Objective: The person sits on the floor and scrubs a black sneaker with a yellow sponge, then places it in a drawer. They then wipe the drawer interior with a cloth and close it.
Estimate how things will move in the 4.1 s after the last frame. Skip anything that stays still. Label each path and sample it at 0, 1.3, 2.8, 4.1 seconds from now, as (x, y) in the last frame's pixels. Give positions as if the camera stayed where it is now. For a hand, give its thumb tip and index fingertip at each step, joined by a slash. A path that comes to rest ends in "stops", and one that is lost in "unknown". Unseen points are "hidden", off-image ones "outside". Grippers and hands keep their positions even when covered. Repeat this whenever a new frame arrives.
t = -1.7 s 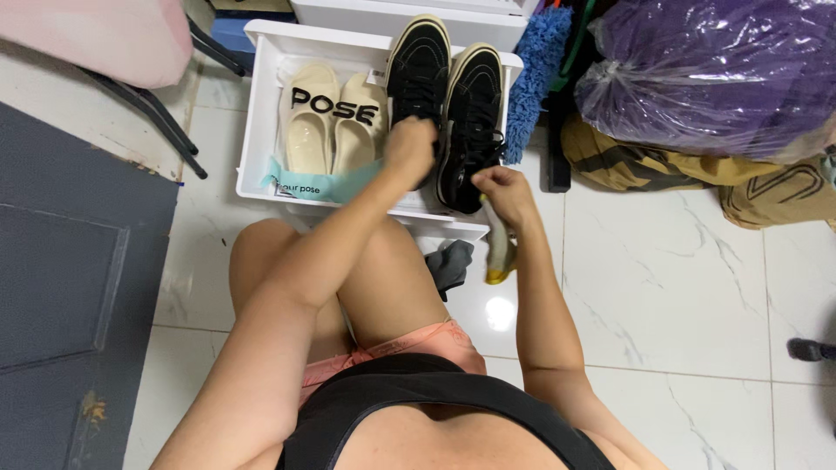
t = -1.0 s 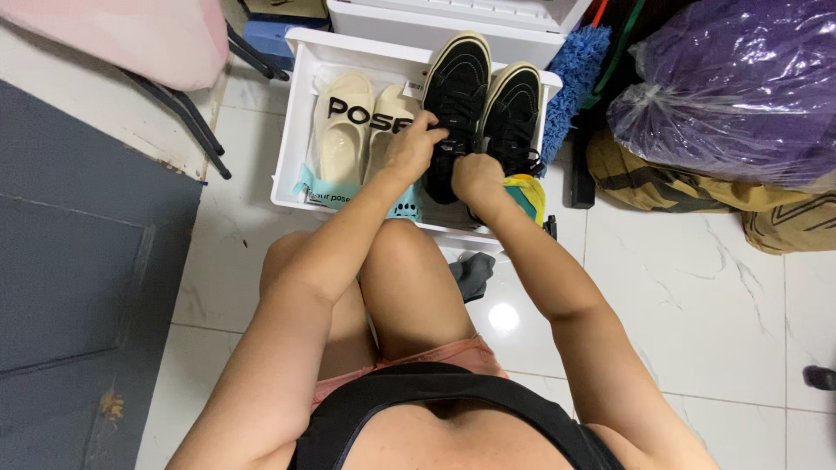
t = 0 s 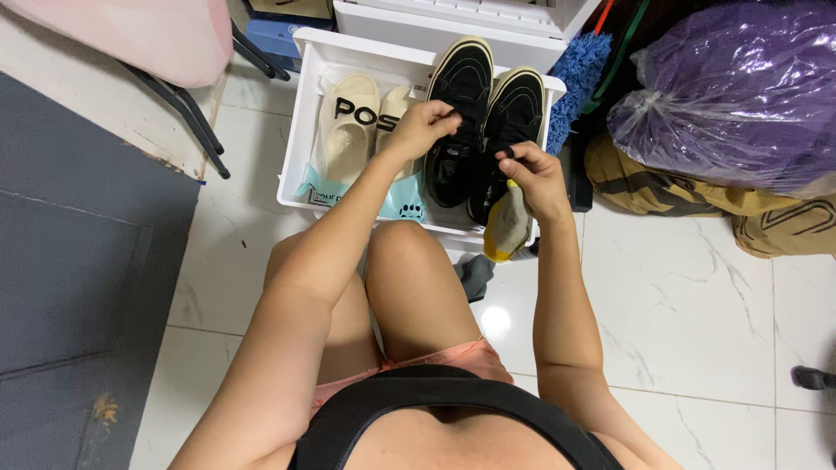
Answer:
yellow and green sponge cloth: (507, 226) (494, 212) (498, 222) (492, 209)
left hand: (459, 119)/(458, 122) (479, 145)/(477, 142) (429, 139)/(433, 148) (469, 150)/(476, 126)
right hand: (504, 164)/(505, 156) (485, 145)/(481, 141) (502, 159)/(508, 161) (481, 137)/(478, 141)

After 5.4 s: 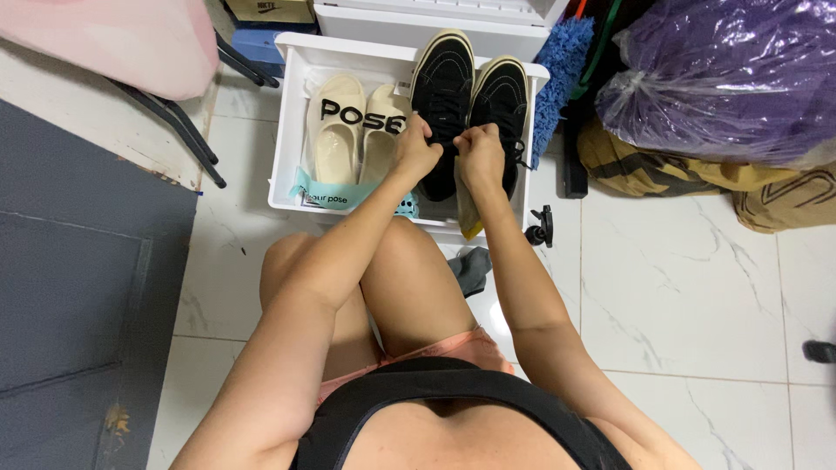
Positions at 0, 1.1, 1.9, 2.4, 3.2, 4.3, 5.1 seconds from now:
black sneaker with white stripe: (441, 107) (438, 106) (437, 100) (440, 107) (437, 137) (446, 151) (432, 152)
black sneaker with white stripe: (498, 125) (498, 125) (520, 91) (525, 97) stops
yellow and green sponge cloth: (468, 211) (497, 231) (541, 191) (519, 241) (491, 238) (498, 219) (474, 240)
left hand: (436, 145)/(424, 133) (437, 159)/(427, 158) (419, 137)/(432, 140) (419, 143)/(431, 146) (462, 160)/(466, 159) (445, 136)/(418, 106) (337, 124)/(325, 98)
right hand: (457, 138)/(463, 138) (516, 171)/(518, 175) (544, 120)/(558, 125) (511, 169)/(512, 165) (469, 184)/(465, 178) (467, 204)/(462, 196) (451, 181)/(456, 157)

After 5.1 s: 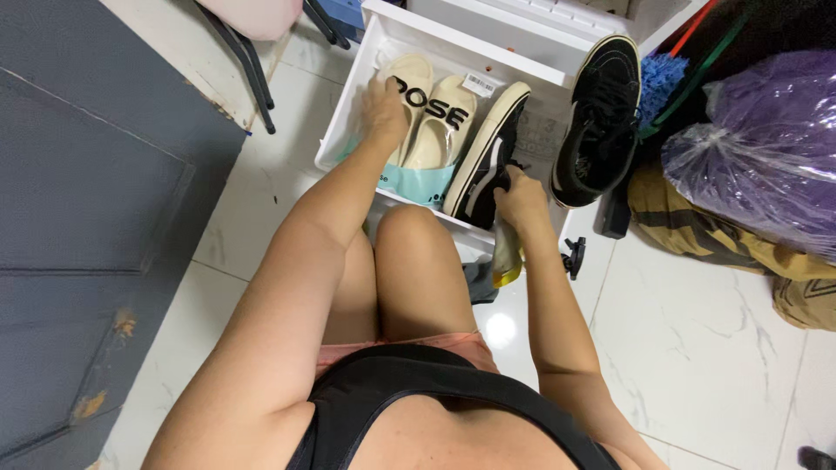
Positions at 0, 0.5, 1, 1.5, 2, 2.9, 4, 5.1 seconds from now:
black sneaker with white stripe: (597, 123) (597, 123) (597, 123) (597, 123) (597, 123) (597, 123) (618, 135) (551, 147)
yellow and green sponge cloth: (506, 255) (457, 232) (457, 233) (470, 233) (490, 235) (491, 246) (553, 294) (531, 268)
left hand: (398, 105)/(393, 76) (389, 109)/(396, 99) (386, 95)/(389, 88) (407, 100)/(409, 79) (510, 176)/(516, 171) (505, 172)/(495, 157) (658, 79)/(652, 66) (555, 75)/(547, 84)
right hand: (499, 190)/(509, 167) (446, 176)/(440, 154) (446, 173)/(442, 146) (469, 169)/(470, 159) (498, 190)/(498, 191) (498, 186)/(499, 182) (549, 230)/(613, 201) (532, 199)/(567, 190)

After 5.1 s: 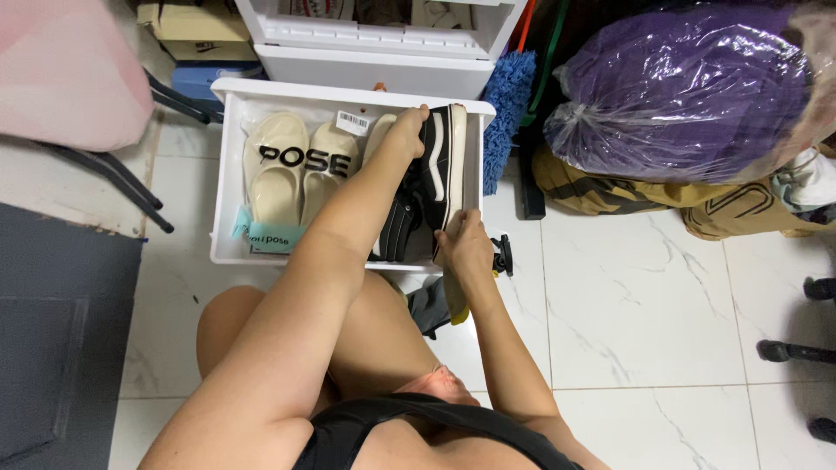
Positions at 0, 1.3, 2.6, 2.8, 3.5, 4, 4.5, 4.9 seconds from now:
black sneaker with white stripe: (443, 172) (437, 192) (438, 193) (433, 192) (435, 192) (437, 193) (435, 192) (432, 184)
yellow and green sponge cloth: (456, 298) (474, 213) (493, 277) (472, 264) (456, 246) (457, 257) (459, 268) (514, 282)
left hand: (427, 104)/(424, 112) (429, 119)/(410, 108) (455, 220)/(458, 190) (452, 224)/(452, 189) (440, 260)/(450, 204) (440, 260)/(452, 206) (438, 257)/(447, 200) (462, 252)/(476, 238)
right hand: (436, 232)/(465, 214) (446, 134)/(451, 113) (509, 202)/(522, 210) (458, 243)/(489, 234) (457, 243)/(459, 217) (465, 251)/(460, 230) (463, 258)/(453, 239) (514, 275)/(517, 252)

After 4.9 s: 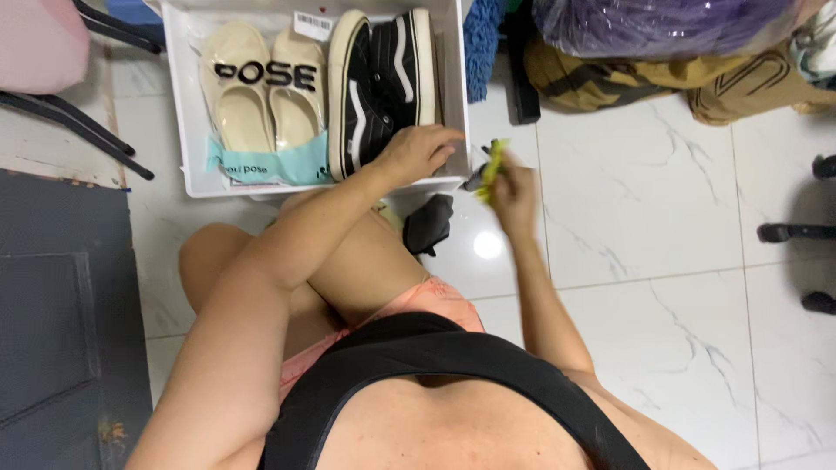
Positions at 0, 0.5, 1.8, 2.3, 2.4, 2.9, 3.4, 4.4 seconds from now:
black sneaker with white stripe: (406, 85) (413, 89) (420, 33) stops
yellow and green sponge cloth: (492, 172) (469, 220) (417, 216) stops
white plastic drawer: (320, 91) (320, 91) (333, 52) (361, 99) (366, 102) (370, 102) (381, 102) (367, 102)
left hand: (443, 156)/(457, 139) (443, 165)/(431, 164) (196, 123)/(195, 122) (320, 206)/(323, 196) (343, 213)/(341, 201) (287, 120)/(284, 103) (282, 90)/(269, 83) (345, 193)/(317, 185)
right hand: (500, 177)/(501, 151) (473, 213)/(481, 194) (490, 43)/(493, 35) (493, 30)/(492, 18) (494, 27)/(488, 15) (459, 125)/(503, 108) (435, 160)/(448, 138) (458, 69)/(440, 35)

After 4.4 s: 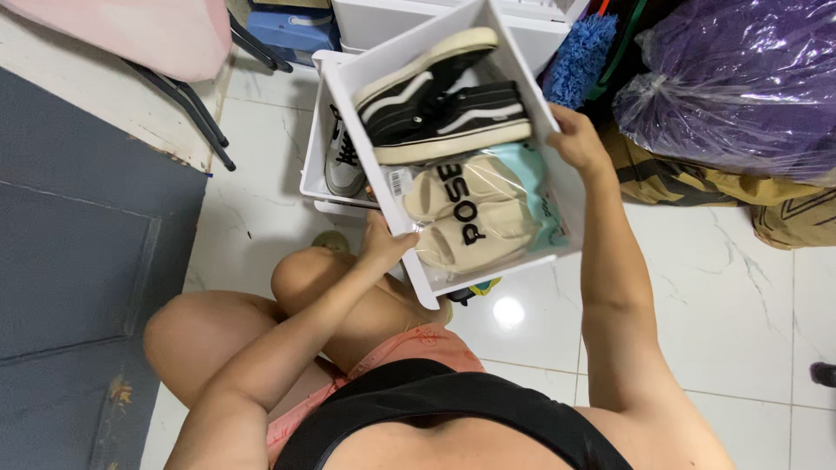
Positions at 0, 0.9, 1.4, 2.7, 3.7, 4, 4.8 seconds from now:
cream slides in POSE plastic bag: (477, 211) (477, 211) (477, 211) (471, 153) (501, 133) (517, 124) (517, 154)
white plastic drawer: (455, 154) (445, 153) (408, 139) (422, 147) stops
left hand: (415, 233)/(390, 219) (410, 230)/(409, 219) (428, 233)/(430, 206) (447, 181)/(423, 136) (438, 132)/(421, 132) (449, 158)/(423, 142) (455, 137)/(439, 99)
right hand: (548, 141)/(537, 108) (524, 108)/(508, 83) (456, 71)/(435, 53) (450, 97)/(466, 95) (508, 101)/(528, 77) (536, 74)/(556, 50) (584, 182)/(568, 174)

